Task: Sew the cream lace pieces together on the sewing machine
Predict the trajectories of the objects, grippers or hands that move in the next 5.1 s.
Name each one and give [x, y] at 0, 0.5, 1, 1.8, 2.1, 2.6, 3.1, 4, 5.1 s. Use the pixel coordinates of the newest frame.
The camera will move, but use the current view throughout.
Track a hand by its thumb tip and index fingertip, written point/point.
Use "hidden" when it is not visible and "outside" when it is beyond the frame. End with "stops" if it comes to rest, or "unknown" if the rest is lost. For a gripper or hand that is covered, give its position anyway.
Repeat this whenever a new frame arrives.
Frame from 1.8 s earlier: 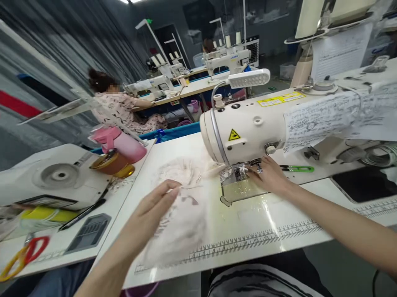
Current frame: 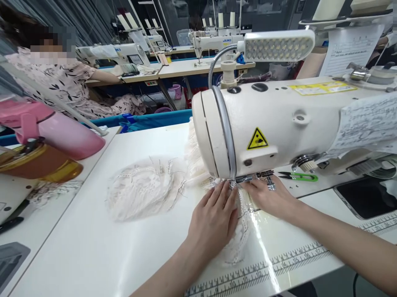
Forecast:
cream lace piece: [238, 229] [237, 228] [239, 226] [232, 199] [231, 196] [226, 197] [227, 195] [226, 196] [228, 200]
left hand: [238, 208]/[238, 189] [238, 207]/[239, 188] [238, 207]/[240, 190] [234, 230]/[228, 224] [230, 212]/[240, 213] [228, 216]/[239, 213] [222, 227]/[241, 208] [227, 217]/[241, 205] [215, 209]/[231, 194]
right hand: [258, 188]/[238, 182] [260, 187]/[240, 182] [254, 190]/[239, 189] [252, 203]/[248, 202] [252, 206]/[246, 205] [248, 209]/[243, 210] [247, 206]/[243, 206] [250, 200]/[242, 201] [245, 196]/[236, 199]

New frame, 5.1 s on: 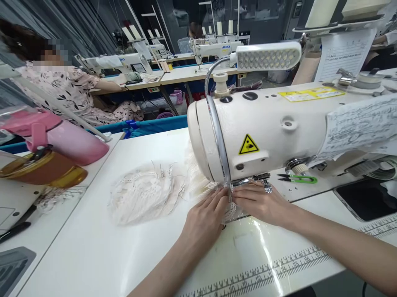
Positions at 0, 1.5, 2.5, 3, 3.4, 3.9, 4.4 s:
cream lace piece: [227, 203] [225, 199] [223, 199] [220, 195] [219, 192] [221, 191] [223, 190]
left hand: [215, 213]/[231, 197] [221, 209]/[232, 195] [224, 210]/[234, 193] [224, 210]/[233, 192] [226, 210]/[233, 191] stops
right hand: [244, 199]/[235, 202] [245, 196]/[234, 196] [236, 203]/[231, 206] [239, 201]/[231, 205] [241, 200]/[233, 203] [242, 196]/[236, 197] [249, 188]/[239, 192]

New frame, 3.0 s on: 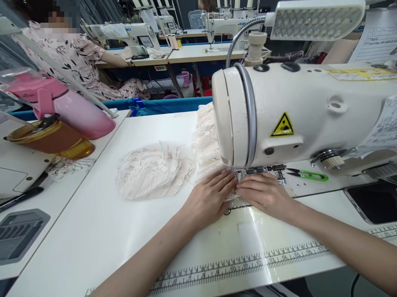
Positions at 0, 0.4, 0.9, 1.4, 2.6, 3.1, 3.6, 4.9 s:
cream lace piece: [226, 181] [226, 179] [228, 178] [230, 177] [222, 172] [220, 170] [218, 168] [219, 172]
right hand: [245, 190]/[237, 193] [248, 189]/[239, 191] [249, 185]/[243, 185] [258, 178]/[246, 181] [248, 188]/[238, 189] [250, 186]/[241, 188] [254, 179]/[245, 180] [244, 190]/[240, 179]

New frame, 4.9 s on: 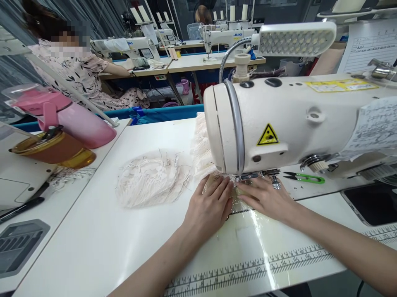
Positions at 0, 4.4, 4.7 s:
cream lace piece: [217, 177] [221, 162] [221, 162]

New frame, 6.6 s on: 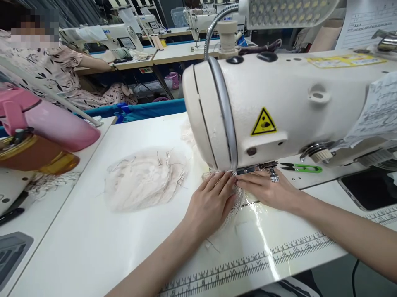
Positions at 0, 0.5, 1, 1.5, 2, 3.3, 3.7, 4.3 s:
cream lace piece: [232, 200] [230, 195] [231, 194] [225, 187] [224, 183] hidden hidden [223, 176]
left hand: [236, 195]/[236, 177] [235, 193]/[234, 177] [234, 191]/[234, 177] [234, 232]/[233, 205] [218, 202]/[217, 194] unknown
right hand: [253, 183]/[237, 183] [255, 185]/[237, 182] [252, 183]/[236, 182] [250, 184]/[239, 187] [242, 192]/[236, 194] unknown

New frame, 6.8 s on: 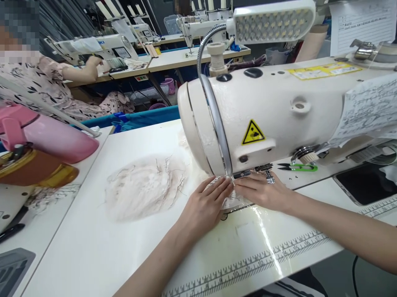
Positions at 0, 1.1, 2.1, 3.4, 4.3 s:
cream lace piece: [230, 196] [227, 191] [226, 188] [218, 186] [223, 192]
left hand: [222, 202]/[236, 186] [225, 198]/[229, 181] [228, 197]/[234, 181] [226, 205]/[221, 213] [225, 210]/[233, 185]
right hand: [244, 186]/[237, 187] [244, 189]/[236, 193] [245, 185]/[234, 183] [238, 203]/[234, 204] [237, 208]/[233, 211]

